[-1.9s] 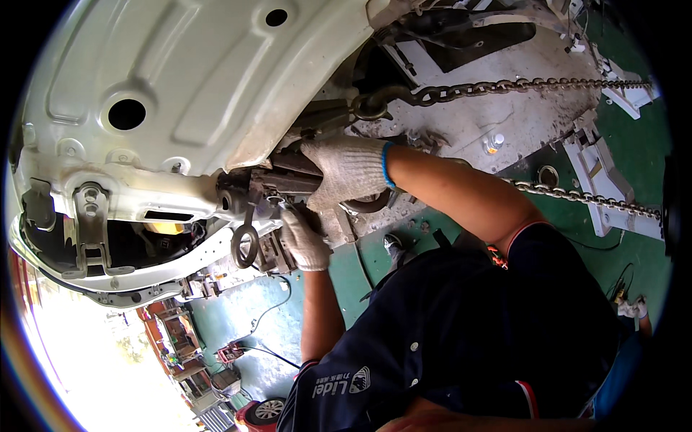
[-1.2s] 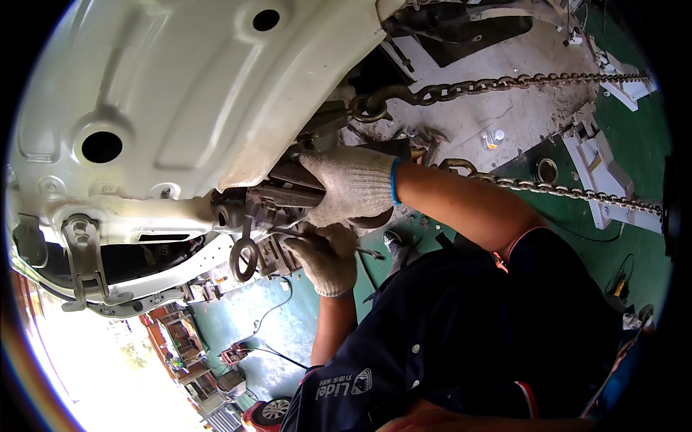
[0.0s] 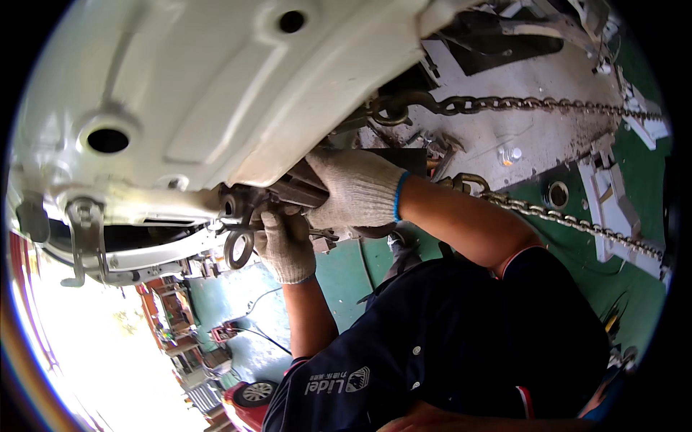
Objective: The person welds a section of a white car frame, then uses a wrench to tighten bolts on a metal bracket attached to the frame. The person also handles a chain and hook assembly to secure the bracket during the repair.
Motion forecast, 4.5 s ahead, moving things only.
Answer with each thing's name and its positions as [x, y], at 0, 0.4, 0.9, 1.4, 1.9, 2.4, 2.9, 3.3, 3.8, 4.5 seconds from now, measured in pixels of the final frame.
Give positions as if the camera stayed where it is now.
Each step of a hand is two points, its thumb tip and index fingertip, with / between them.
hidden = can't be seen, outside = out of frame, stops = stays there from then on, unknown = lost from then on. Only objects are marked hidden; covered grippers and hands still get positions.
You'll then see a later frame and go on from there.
steel combination wrench: [292, 226] [325, 250] [256, 272] [259, 274] [246, 276] [259, 273] [254, 269] [253, 272] [259, 272] [249, 266]
metal pulling clamp with ring: [283, 194] [296, 181] [295, 180] [294, 181] [288, 184] [289, 186] [287, 191] [282, 191] [280, 192] [291, 186]
left hand: [262, 215]/[270, 198] [330, 235]/[334, 230] [256, 264]/[260, 238] [243, 272]/[258, 230] [227, 251]/[254, 233] [222, 257]/[243, 229] [203, 259]/[229, 231] [203, 263]/[231, 239] [205, 267]/[242, 263] [215, 262]/[242, 222]
right hand: [316, 210]/[322, 168] [325, 209]/[311, 147] [330, 203]/[314, 159] [328, 204]/[314, 156] [331, 196]/[327, 153] [325, 200]/[312, 153] [334, 228]/[335, 180] [333, 225]/[333, 176] [335, 224]/[333, 180] [340, 217]/[331, 164]

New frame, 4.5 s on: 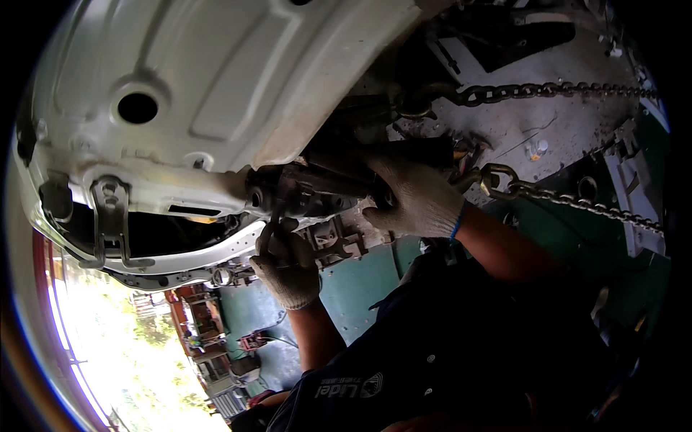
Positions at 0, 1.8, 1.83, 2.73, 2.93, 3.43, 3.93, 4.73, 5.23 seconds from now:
steel combination wrench: [277, 262] [371, 213] [368, 213] [366, 219] [328, 200] [383, 214] [379, 226] [318, 269] [286, 266]
metal pulling clamp with ring: [319, 181] [346, 161] [346, 160] [347, 161] [349, 159] [343, 166] [337, 173] [332, 179] [327, 178]
left hand: [242, 258]/[271, 219] [344, 202]/[376, 209] [345, 202]/[377, 209] [332, 201]/[374, 210] [328, 187]/[343, 184] [339, 192]/[371, 197] [328, 205]/[363, 220] [294, 261]/[305, 233] [264, 253]/[274, 228]
right hand: [369, 211]/[359, 158] [374, 180]/[358, 149] [374, 179]/[359, 149] [373, 182]/[361, 155] [378, 179]/[366, 153] [371, 185]/[359, 162] [366, 197]/[362, 160] [361, 208]/[350, 163] [352, 207]/[341, 163]

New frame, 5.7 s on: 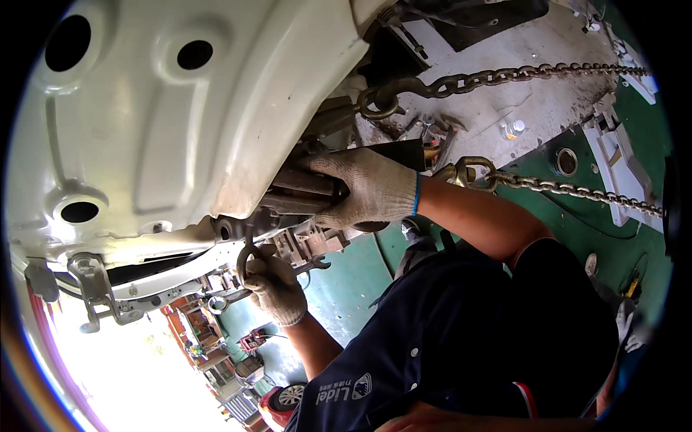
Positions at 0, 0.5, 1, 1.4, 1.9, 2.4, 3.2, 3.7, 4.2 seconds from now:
steel combination wrench: [270, 283] [270, 284] [270, 282] [270, 282] [274, 286] [289, 289] [270, 285] [276, 281] [281, 277]
metal pulling clamp with ring: [294, 195] [295, 201] [294, 205] [304, 203] [310, 204] [321, 204] [300, 200] [307, 200] [286, 198]
left hand: [241, 276]/[251, 245] [242, 281]/[250, 245] [248, 281]/[265, 244] [253, 280]/[269, 242] [259, 289]/[283, 260] [278, 298]/[292, 244] [249, 281]/[264, 239] [269, 255]/[251, 248] [232, 277]/[246, 251]
right hand: [323, 223]/[298, 169] [325, 221]/[299, 166] [332, 220]/[302, 167] [333, 225]/[306, 185] [341, 221]/[319, 180] [366, 226]/[338, 176] [331, 217]/[306, 167] [324, 226]/[303, 165] [311, 228]/[301, 173]

